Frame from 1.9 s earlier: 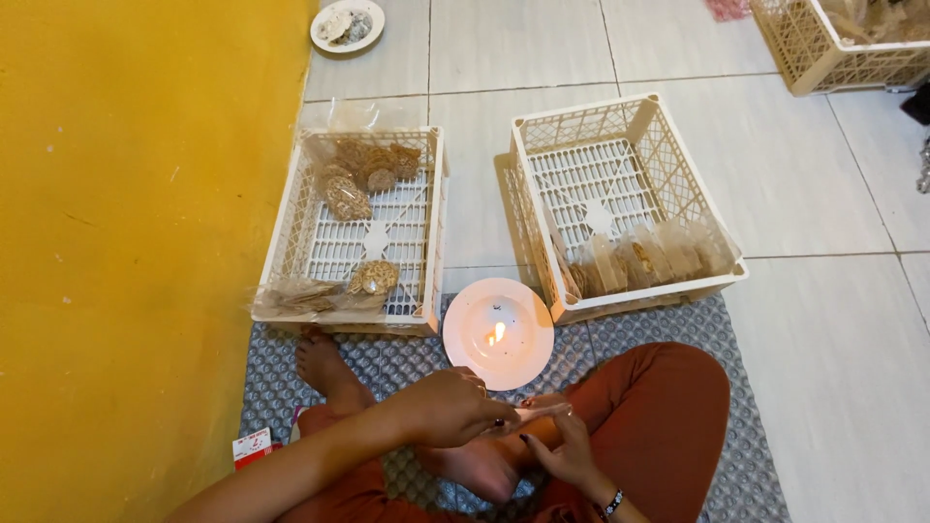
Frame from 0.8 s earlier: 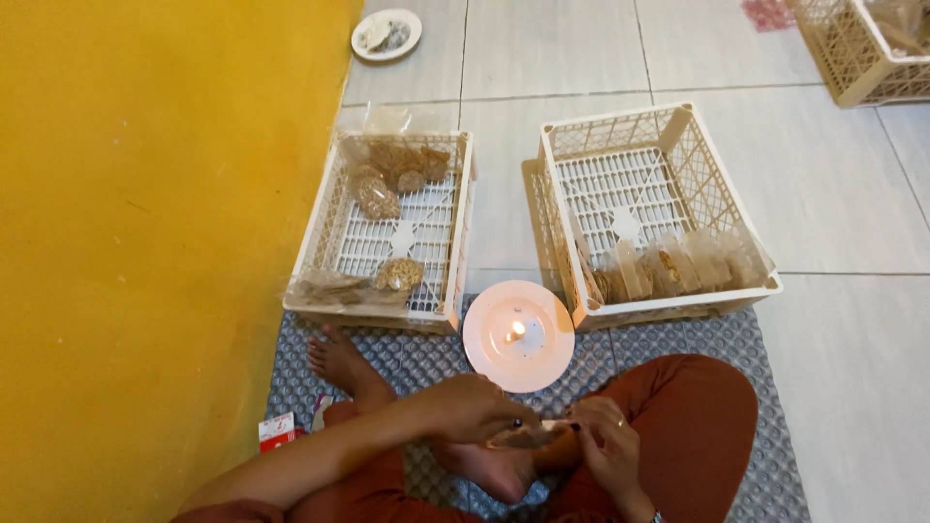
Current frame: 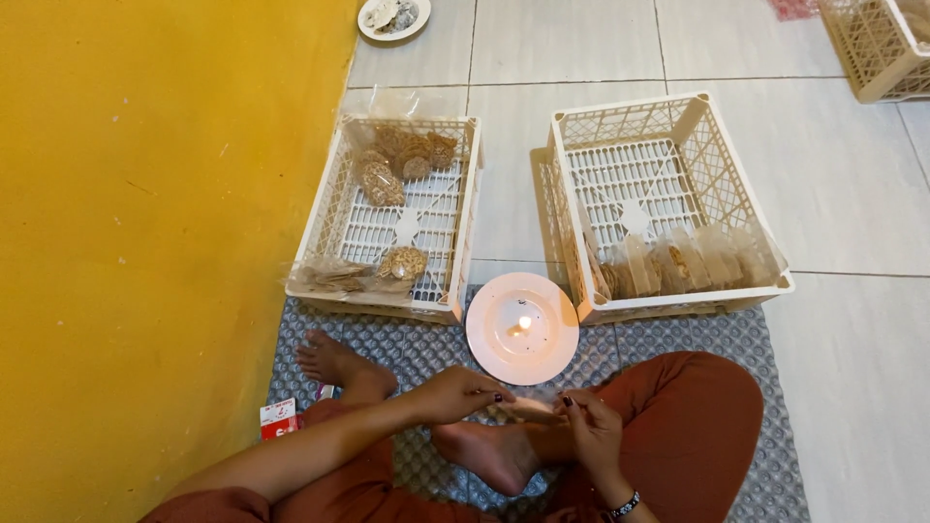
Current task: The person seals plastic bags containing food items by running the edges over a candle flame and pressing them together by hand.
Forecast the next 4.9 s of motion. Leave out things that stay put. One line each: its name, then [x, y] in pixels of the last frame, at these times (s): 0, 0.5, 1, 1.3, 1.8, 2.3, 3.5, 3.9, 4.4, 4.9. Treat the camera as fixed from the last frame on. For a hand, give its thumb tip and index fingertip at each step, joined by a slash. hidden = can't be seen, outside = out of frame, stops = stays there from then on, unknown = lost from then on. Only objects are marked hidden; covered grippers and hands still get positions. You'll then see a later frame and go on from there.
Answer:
clear plastic bag of round crackers: [529, 410] [523, 390] [511, 379] [504, 378] [508, 383] [504, 384] [503, 400] [505, 397] [512, 380] [496, 394]
white plastic crate with a row of snack bags: [661, 208] [661, 208] [661, 208] [661, 208] [661, 208] [661, 208] [644, 202] [588, 204] [591, 224] [591, 224]
left hand: [499, 396]/[513, 399] [499, 359]/[510, 368] [488, 341]/[498, 345] [482, 341]/[490, 344] [490, 357]/[493, 355] [485, 359]/[488, 362] [486, 388]/[489, 394] [490, 380]/[494, 386] [497, 355]/[499, 358] [495, 358]/[491, 349]
right hand: [568, 399]/[560, 396] [561, 378]/[553, 373] [546, 359]/[543, 357] [541, 354]/[539, 357] [543, 355]/[541, 357] [532, 352]/[530, 354] [573, 272]/[582, 265] [575, 294]/[582, 283] [559, 346]/[559, 340] [528, 363]/[521, 366]

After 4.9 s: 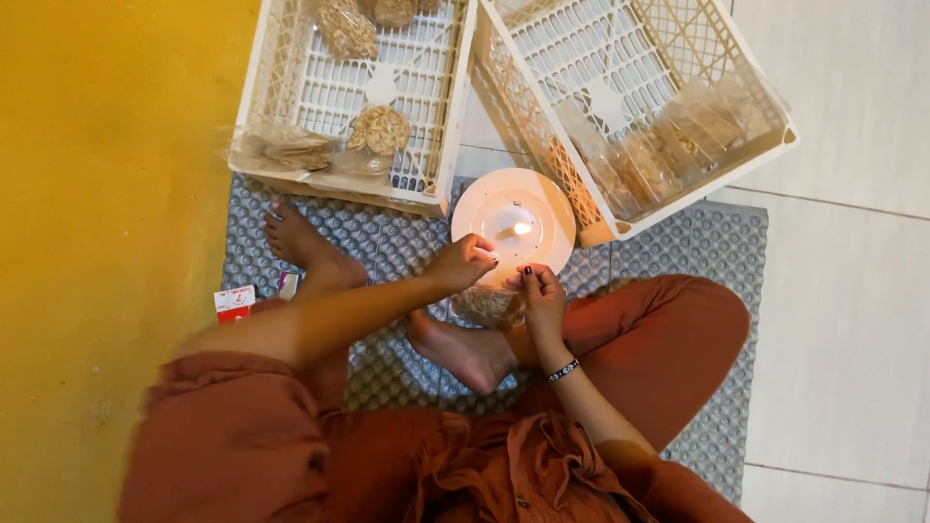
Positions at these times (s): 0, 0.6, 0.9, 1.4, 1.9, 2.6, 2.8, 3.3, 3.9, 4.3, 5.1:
clear plastic bag of round crackers: [490, 298] [498, 323] [503, 324] [515, 305] [508, 302] [505, 301] [505, 301] [500, 298] [502, 298] [518, 302] [518, 301]
left hand: [496, 263]/[489, 250] [474, 277]/[472, 261] [487, 276]/[494, 273] [497, 254]/[501, 262] [485, 252]/[492, 255] [481, 249]/[488, 252] [479, 250]/[488, 254] [473, 250]/[481, 253] [477, 248]/[484, 253] [502, 246]/[512, 252] [500, 244]/[507, 254]
right hand: [528, 268]/[520, 269] [528, 287]/[518, 289] [535, 288]/[525, 288] [544, 270]/[535, 270] [542, 262]/[531, 264] [540, 256]/[527, 259] [537, 257]/[526, 260] [532, 254]/[520, 258] [536, 259]/[524, 262] [559, 264]/[548, 266] [560, 263]/[548, 266]

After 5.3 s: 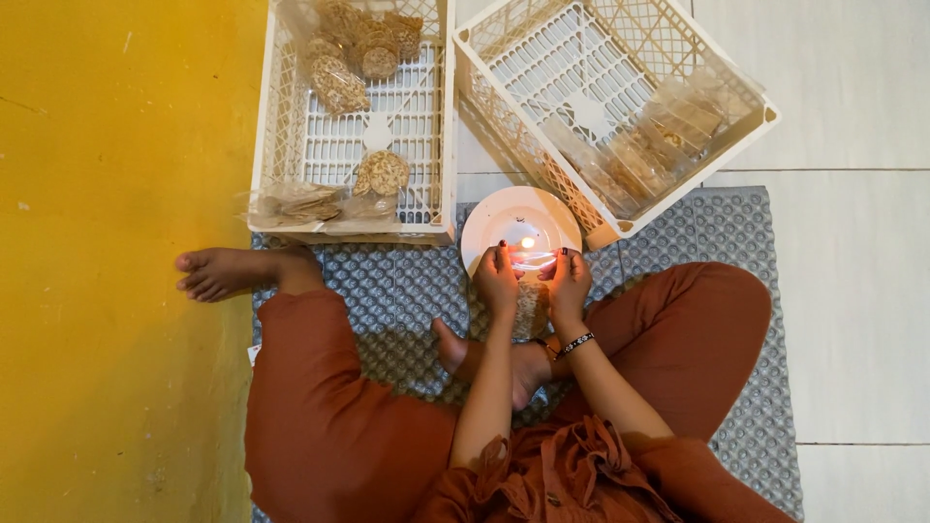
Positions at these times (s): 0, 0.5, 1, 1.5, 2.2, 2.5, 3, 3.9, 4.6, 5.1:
clear plastic bag of round crackers: [532, 293] [520, 295] [521, 295] [516, 295] [538, 298] [541, 302] [534, 300] [543, 304] stops
left hand: [503, 242]/[514, 252] [483, 246]/[499, 252] [484, 245]/[500, 254] [479, 248]/[495, 256] [511, 242]/[523, 255] [513, 263]/[524, 260] [505, 257]/[513, 262] [515, 257]/[524, 262] [533, 261]/[541, 265] [521, 258]/[531, 262]
right hand: [565, 250]/[555, 255] [549, 247]/[537, 252] [554, 254]/[541, 258] [547, 250]/[536, 255] [573, 257]/[563, 259] [575, 261]/[565, 264] [568, 257]/[557, 260] [581, 261]/[569, 264] [596, 278]/[584, 279] [586, 267]/[574, 269]

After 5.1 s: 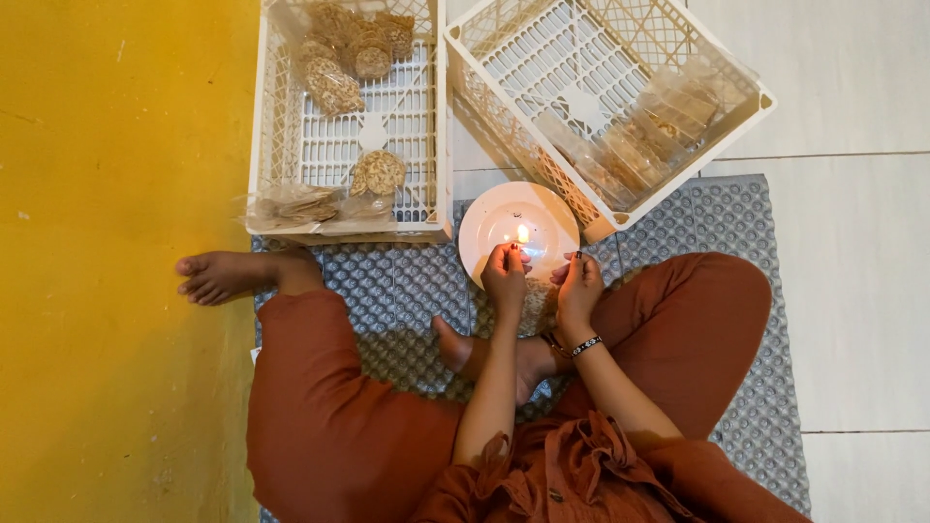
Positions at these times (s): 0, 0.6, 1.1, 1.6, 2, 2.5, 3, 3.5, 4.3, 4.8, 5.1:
clear plastic bag of round crackers: [542, 295] [531, 294] [514, 296] [550, 292] [580, 328] [595, 327] [594, 325] [592, 320] [589, 332] [586, 323] [601, 301]
left hand: [513, 247]/[523, 251] [499, 247]/[509, 251] [467, 248]/[481, 248] [442, 254]/[469, 226] [590, 331]/[575, 277] [569, 310]/[577, 285] [580, 318]/[577, 291] [542, 296]/[535, 303] [568, 310]/[562, 312] [537, 303]/[537, 305] [555, 301]/[555, 263]
right hand: [578, 255]/[567, 257] [566, 249]/[555, 253] [551, 255]/[539, 259] [605, 274]/[589, 278] [668, 290]/[636, 292] [671, 302]/[638, 307] [683, 299]/[644, 303] [683, 301]/[645, 306] [655, 307]/[627, 304] [668, 296]/[638, 293] [690, 279]/[662, 275]

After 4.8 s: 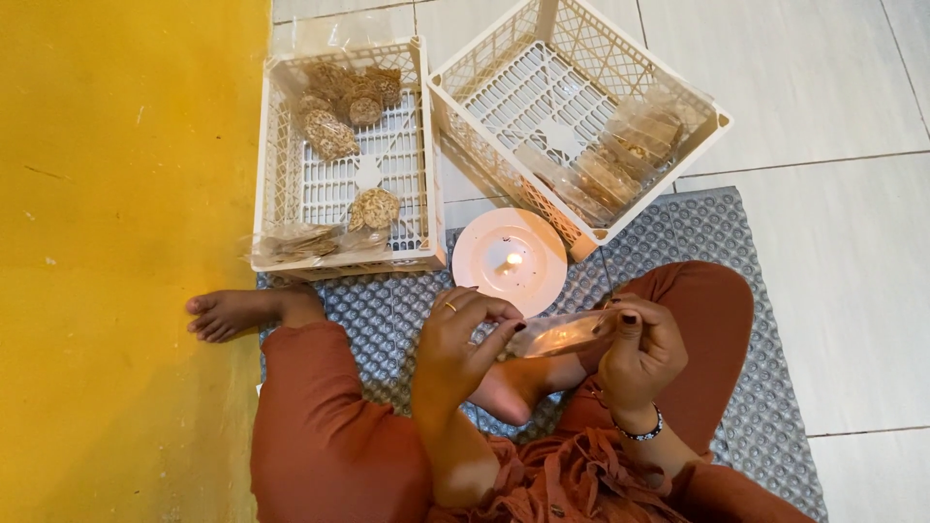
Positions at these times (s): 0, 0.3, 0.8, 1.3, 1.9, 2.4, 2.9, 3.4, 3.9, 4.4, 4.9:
clear plastic bag of round crackers: [564, 334] [579, 314] [557, 300] [548, 294] [551, 293] [554, 307] [561, 306] [551, 307] [564, 325] [564, 334] [570, 328]
left hand: [517, 319]/[517, 321] [534, 316]/[530, 280] [494, 295]/[521, 307] [505, 292]/[511, 290] [503, 287]/[513, 280] [508, 284]/[524, 288] [536, 294]/[524, 262] [553, 316]/[550, 277] [559, 319]/[558, 319] [539, 321]/[539, 325] [525, 317]/[527, 315]
right hand: [637, 304]/[611, 304] [657, 288]/[632, 287] [619, 289]/[598, 294] [585, 294]/[588, 282] [599, 282]/[590, 286] [601, 284]/[595, 284] [590, 289]/[581, 291] [584, 299]/[578, 299] [575, 312]/[572, 316] [588, 316]/[582, 320] [607, 310]/[599, 311]

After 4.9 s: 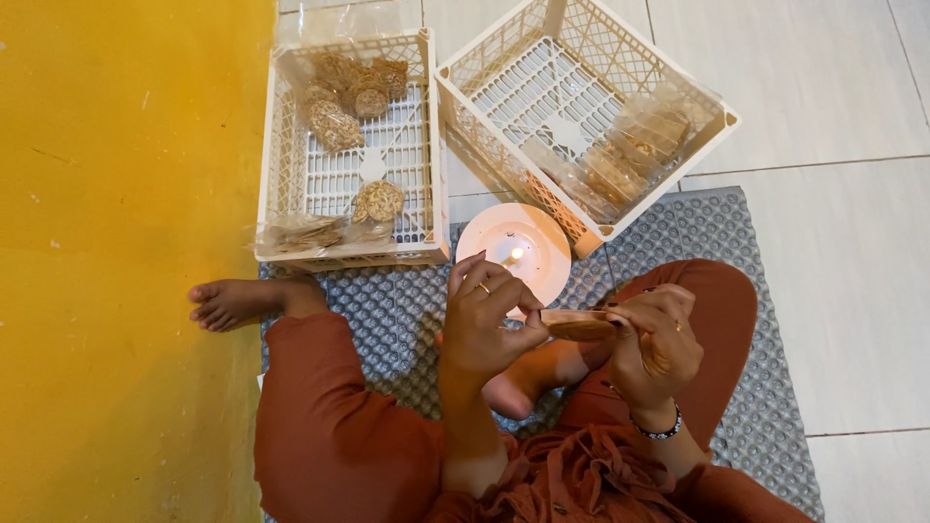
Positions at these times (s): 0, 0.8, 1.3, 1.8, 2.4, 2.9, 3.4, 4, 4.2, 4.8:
clear plastic bag of round crackers: [577, 324] [596, 311] [610, 314] [589, 284] [591, 293] [543, 288] [549, 299] [571, 298] [574, 293] [594, 298]
left hand: [531, 312]/[533, 310] [490, 303]/[486, 273] [586, 297]/[598, 288] [573, 289]/[564, 292] [572, 299]/[566, 307] [516, 294]/[510, 307] [543, 294]/[536, 299] [554, 300]/[548, 310] [551, 302]/[548, 311] [566, 299]/[562, 300]
right hand: [616, 306]/[607, 307] [644, 299]/[634, 298] [664, 292]/[652, 296] [595, 284]/[592, 279] [622, 280]/[606, 289] [663, 268]/[661, 270] [578, 294]/[629, 253] [605, 291]/[665, 269] [611, 288]/[669, 271] [675, 279]/[713, 255]

